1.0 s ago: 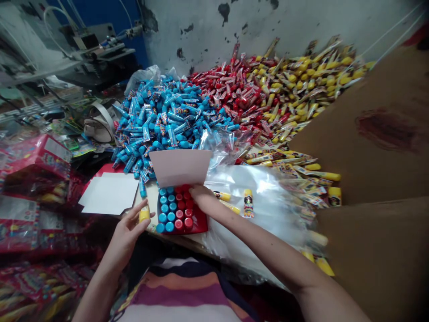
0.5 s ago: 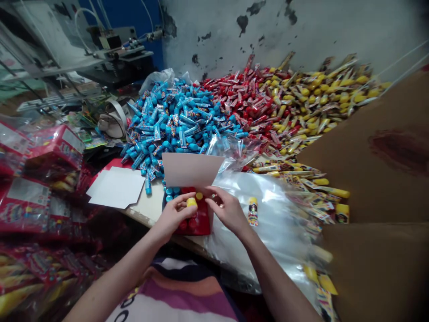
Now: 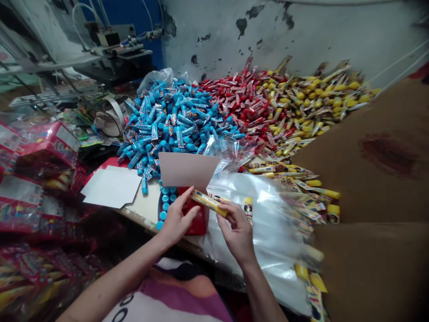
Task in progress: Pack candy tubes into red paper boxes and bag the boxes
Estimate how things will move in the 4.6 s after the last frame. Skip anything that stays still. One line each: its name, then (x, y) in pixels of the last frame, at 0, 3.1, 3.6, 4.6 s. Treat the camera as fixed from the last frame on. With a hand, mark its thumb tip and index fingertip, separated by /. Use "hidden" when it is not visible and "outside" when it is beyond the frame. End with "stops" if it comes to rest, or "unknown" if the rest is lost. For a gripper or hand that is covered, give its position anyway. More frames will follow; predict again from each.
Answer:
yellow candy tube: (209, 203) (202, 192) stops
yellow candy tube: (248, 208) (197, 201) hidden hidden
yellow candy tube: (228, 213) (228, 213) (225, 211) (196, 200)
right hand: (219, 214)/(217, 207) (196, 204)/(193, 196) (229, 210)/(230, 206) (205, 198)/(201, 195)

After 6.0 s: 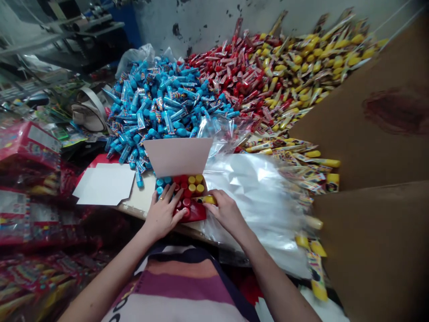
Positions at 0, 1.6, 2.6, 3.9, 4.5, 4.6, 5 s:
yellow candy tube: (206, 199) (195, 196) stops
yellow candy tube: hidden hidden (185, 209) (198, 195) (203, 195) stops
yellow candy tube: hidden (281, 132) (224, 204) hidden (209, 210) (209, 211) (200, 210)
left hand: (186, 209)/(183, 189) (189, 204)/(196, 190) (198, 209)/(198, 209) (203, 188)/(193, 205) (187, 212)/(191, 206) (187, 213)/(191, 207) (187, 215)/(191, 207)
right hand: (207, 202)/(205, 196) (264, 134)/(261, 133) (230, 201)/(232, 196) (199, 206)/(196, 185) (218, 199)/(218, 196) (219, 199)/(219, 197) (204, 211)/(202, 204)

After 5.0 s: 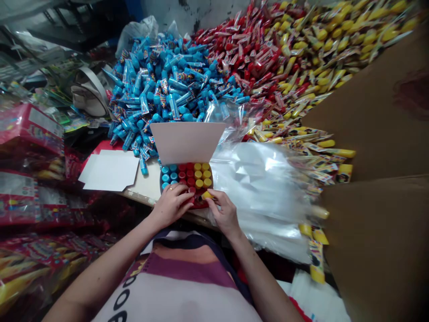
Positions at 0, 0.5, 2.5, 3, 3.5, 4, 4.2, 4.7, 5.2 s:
yellow candy tube: hidden hidden hidden hidden (218, 196) (205, 185) (199, 182) (191, 184) (187, 179)
yellow candy tube: hidden hidden hidden hidden (231, 191) (236, 200) (239, 204) (222, 201) (220, 197)

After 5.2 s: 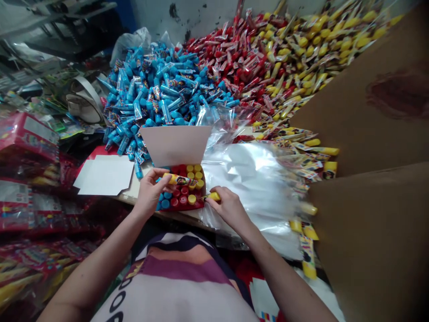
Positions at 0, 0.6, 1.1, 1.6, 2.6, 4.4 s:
yellow candy tube: (178, 180) (194, 189) (192, 191) hidden hidden hidden
yellow candy tube: (212, 197) (202, 198) (203, 199) (202, 203) stops
left hand: (174, 175)/(169, 173) (197, 194)/(200, 192) (192, 192)/(198, 190) (193, 194)/(199, 195) (196, 197)/(199, 191) (162, 176)/(158, 170)
right hand: (209, 197)/(210, 194) (200, 203)/(201, 197) (199, 205)/(199, 196) (221, 199)/(219, 193) (223, 188)/(220, 186) (248, 123)/(251, 125)

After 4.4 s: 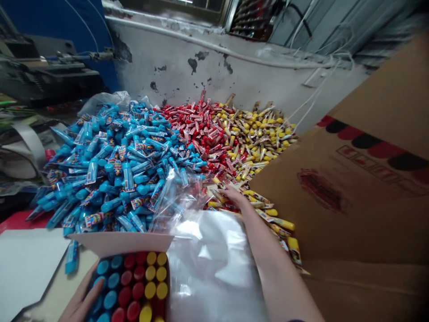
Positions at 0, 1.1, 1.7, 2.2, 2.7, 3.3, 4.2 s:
red paper candy box: (129, 284) (127, 289) (129, 288) (128, 292) (132, 281) outside outside
yellow candy tube: (220, 189) (176, 312) outside outside outside stops
left hand: (99, 279)/(100, 257) (80, 319)/(89, 284) (89, 318)/(93, 283) (88, 315)/(94, 278) unknown
right hand: (214, 188)/(217, 191) (178, 302)/(189, 278) outside/(156, 309) (159, 321)/(152, 305) (166, 296)/(163, 271) outside (152, 305)/(136, 298)

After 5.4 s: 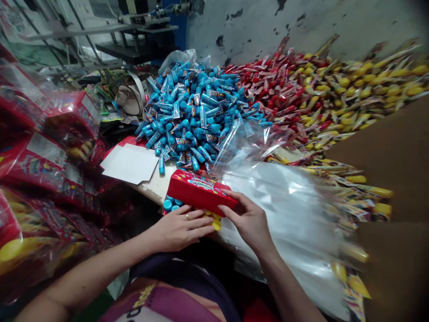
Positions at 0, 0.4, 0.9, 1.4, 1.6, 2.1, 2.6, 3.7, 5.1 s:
clear plastic bag: (248, 146) (248, 146) (248, 146) (248, 146) (248, 146) (248, 146) (248, 146) (226, 153) (178, 147)
left hand: (201, 241)/(215, 230) (196, 248)/(209, 240) (168, 211)/(168, 202) (171, 209)/(170, 189) (184, 222)/(186, 195) (192, 215)/(191, 196) (152, 170)/(152, 168) (220, 139)/(208, 113) (134, 119)/(133, 125)
right hand: (220, 204)/(221, 192) (219, 211)/(220, 200) (217, 213)/(219, 203) (219, 216)/(217, 205) (213, 219)/(213, 204) (203, 223)/(203, 206) (246, 185)/(247, 179) (247, 172)/(238, 174) (205, 145)/(202, 141)

